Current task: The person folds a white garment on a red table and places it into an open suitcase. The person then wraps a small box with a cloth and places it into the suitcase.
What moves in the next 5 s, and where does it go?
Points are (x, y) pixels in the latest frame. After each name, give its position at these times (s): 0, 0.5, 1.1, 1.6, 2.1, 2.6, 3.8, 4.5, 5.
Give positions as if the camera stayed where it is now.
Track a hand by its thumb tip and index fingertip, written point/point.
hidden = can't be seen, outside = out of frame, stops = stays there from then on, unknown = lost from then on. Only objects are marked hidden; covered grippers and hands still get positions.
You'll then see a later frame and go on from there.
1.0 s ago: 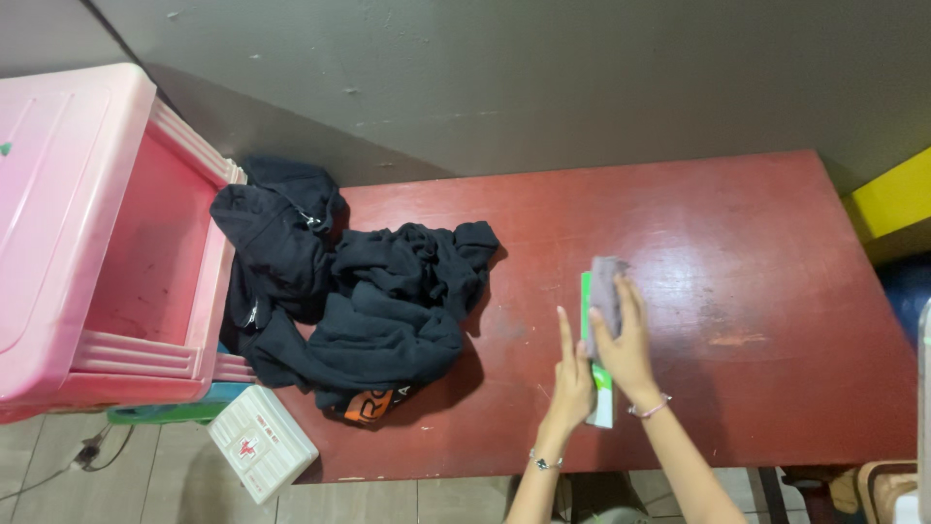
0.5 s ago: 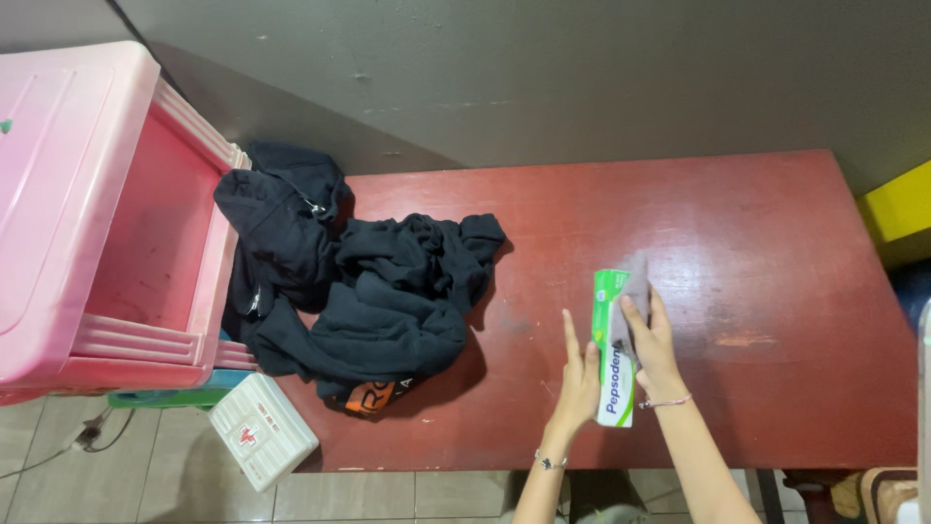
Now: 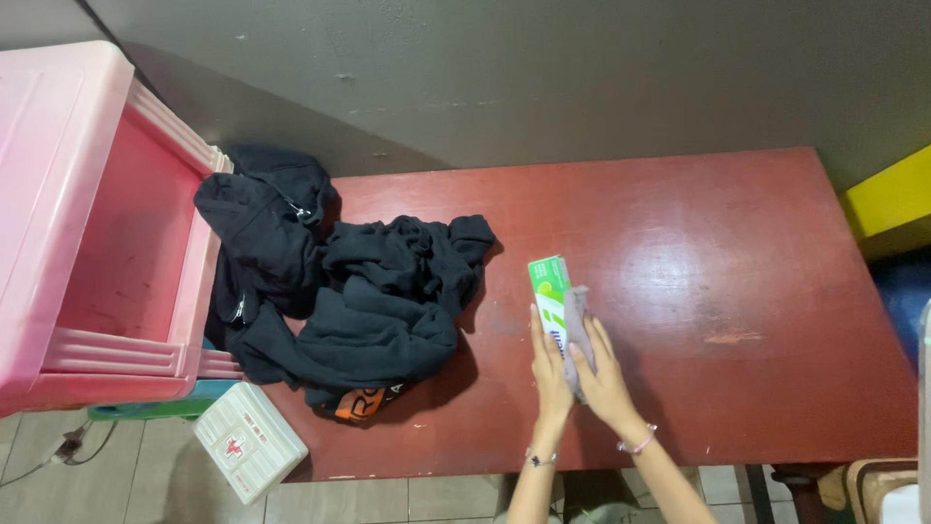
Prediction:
green and white toothpaste box: (557, 326) (584, 341) (566, 343) (562, 343) (572, 362) (516, 362) (723, 421) (900, 518) outside
small grey-lilac cloth: (579, 335) (588, 317) (566, 337) (566, 343) (591, 307) (550, 319) (530, 317) stops
left hand: (553, 336)/(537, 309) (566, 343)/(555, 312) (551, 342)/(540, 313) (548, 343)/(548, 318) (562, 360)/(556, 331) (503, 363)/(497, 336) (719, 433)/(698, 366) outside/(854, 464) (827, 490)/(839, 485)
right hand: (573, 344)/(587, 311) (585, 326)/(598, 294) (568, 349)/(565, 315) (570, 354)/(564, 320) (595, 311)/(599, 291) (549, 338)/(554, 314) (730, 445)/(736, 420) outside outside

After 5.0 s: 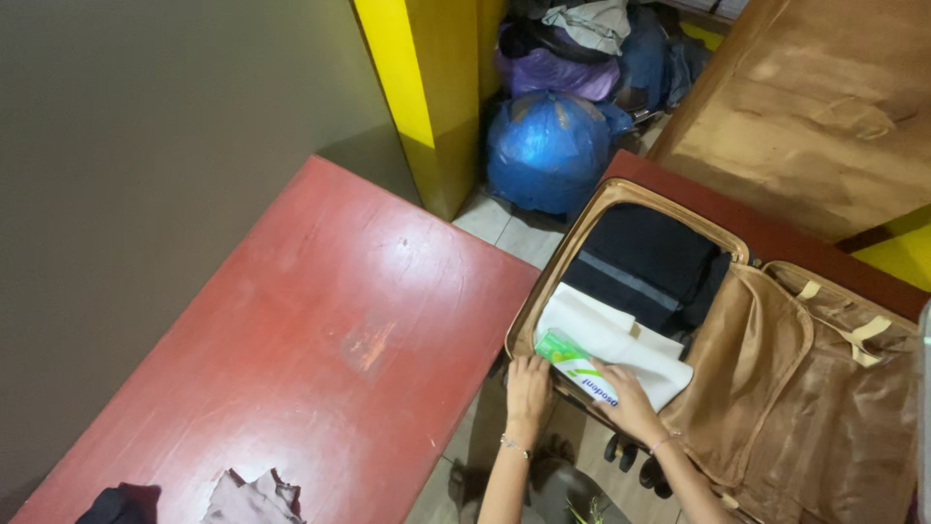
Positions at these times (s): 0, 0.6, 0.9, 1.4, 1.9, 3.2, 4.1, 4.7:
green and white toothpaste box: (579, 370) (562, 366) (557, 368) (561, 357) (566, 361) (565, 365) (576, 358) (576, 358)
folded white garment: (617, 344) (617, 344) (617, 344) (617, 344) (617, 344) (597, 338) (593, 326) (591, 340)
left hand: (545, 377)/(546, 366) (535, 389)/(536, 370) (518, 383)/(526, 362) (535, 356)/(537, 349) (537, 354)/(544, 349) (533, 352)/(545, 346) (559, 335)/(562, 305) (581, 340)/(581, 307)
right hand: (593, 403)/(589, 356) (584, 392)/(575, 360) (585, 386)/(566, 364) (587, 382)/(573, 360) (587, 385)/(586, 374) (579, 390)/(589, 375) (599, 362)/(617, 334) (602, 359)/(621, 333)

